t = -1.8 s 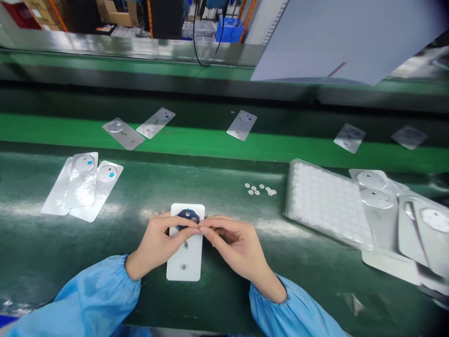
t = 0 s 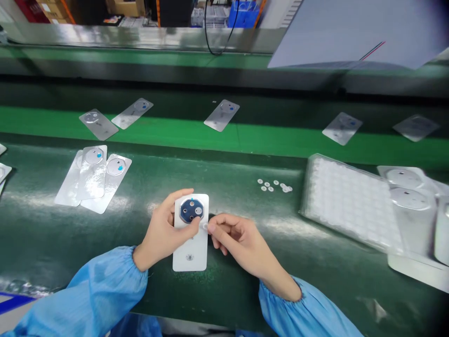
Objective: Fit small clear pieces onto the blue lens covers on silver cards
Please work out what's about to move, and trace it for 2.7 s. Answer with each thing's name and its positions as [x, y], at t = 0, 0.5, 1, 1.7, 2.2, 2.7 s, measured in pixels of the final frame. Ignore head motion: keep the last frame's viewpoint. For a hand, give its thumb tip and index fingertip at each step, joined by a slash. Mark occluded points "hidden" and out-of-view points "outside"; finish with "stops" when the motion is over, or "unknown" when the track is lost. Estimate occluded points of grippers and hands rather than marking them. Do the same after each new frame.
silver card with dark blue lens cover: [191, 233] [191, 238] [183, 234] [181, 237] stops
left hand: [199, 220]/[192, 193] [199, 228]/[197, 204] [192, 207]/[181, 190] [188, 210]/[178, 190] stops

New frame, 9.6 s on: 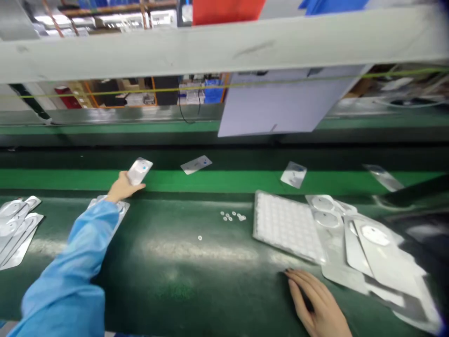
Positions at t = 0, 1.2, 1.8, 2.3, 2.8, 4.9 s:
silver card with blue tab: [138, 172] [114, 216] stops
silver card with round lens cover: [196, 165] [189, 166] [186, 242] [185, 245] [185, 248] hidden
left hand: [142, 186]/[132, 180] [192, 170]/[190, 173] [193, 225]/[193, 212] [197, 229]/[200, 222] [187, 225]/[199, 221] unknown
right hand: [290, 292]/[284, 281] [213, 228]/[206, 231] [191, 246]/[201, 265] [203, 232]/[196, 227] [196, 233]/[191, 230] outside

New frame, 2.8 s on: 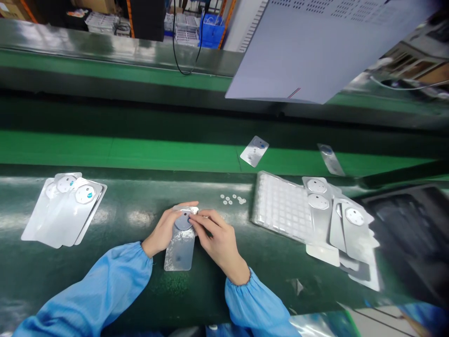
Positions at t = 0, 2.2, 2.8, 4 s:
small clear round piece: [196, 222] [196, 222] [196, 222] [208, 232]
silver card with round lens cover: [181, 239] hidden [173, 230] [181, 248]
right hand: [195, 221]/[188, 217] [341, 321]/[340, 313] [201, 227]/[196, 222] [208, 232]/[201, 228]

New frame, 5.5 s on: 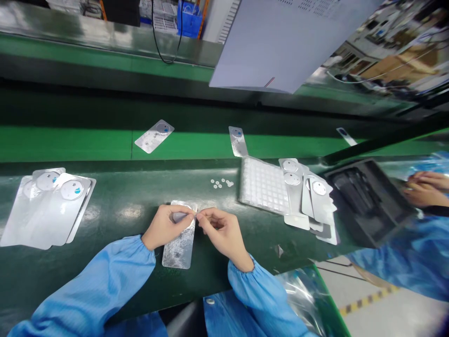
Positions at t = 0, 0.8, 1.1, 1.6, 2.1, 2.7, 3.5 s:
silver card with round lens cover: [180, 235] [181, 234] [184, 229] [289, 207] hidden hidden hidden
silver card with round lens cover: [154, 136] [154, 136] [154, 136] [154, 136] [117, 136] [181, 234] [169, 240]
left hand: [193, 216]/[196, 219] [196, 219]/[198, 211] [187, 210]/[190, 201] [182, 198]/[177, 173] [133, 135]/[112, 122] [183, 211]/[182, 198] [179, 217]/[177, 227]
right hand: [196, 216]/[196, 220] [198, 213]/[200, 226] [205, 224]/[202, 228] [290, 222]/[288, 227] [259, 220]/[249, 223] [209, 217]/[198, 214] [187, 222]/[176, 216]

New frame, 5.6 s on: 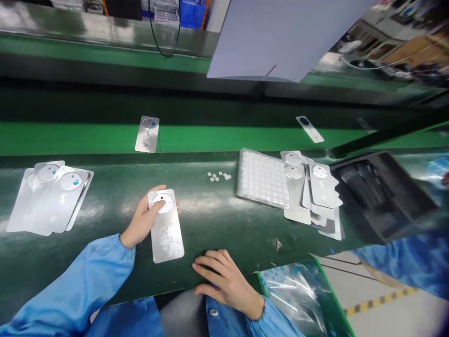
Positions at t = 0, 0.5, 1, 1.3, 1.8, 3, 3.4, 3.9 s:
silver card with round lens cover: [166, 226] [172, 228] [169, 236] [169, 231] [171, 233] [168, 234] [169, 235] [169, 230]
left hand: [169, 200]/[164, 185] [175, 211]/[177, 199] [187, 226]/[190, 226] [184, 225]/[189, 228] [185, 228]/[190, 222] [182, 227]/[172, 189] [181, 226]/[163, 187] [180, 214]/[180, 211]
right hand: [195, 285]/[192, 264] [202, 242]/[194, 245] [185, 226]/[194, 219] [186, 225]/[188, 239] [184, 226]/[187, 234] [182, 221]/[184, 228] [180, 220]/[187, 230] [183, 222]/[181, 227]

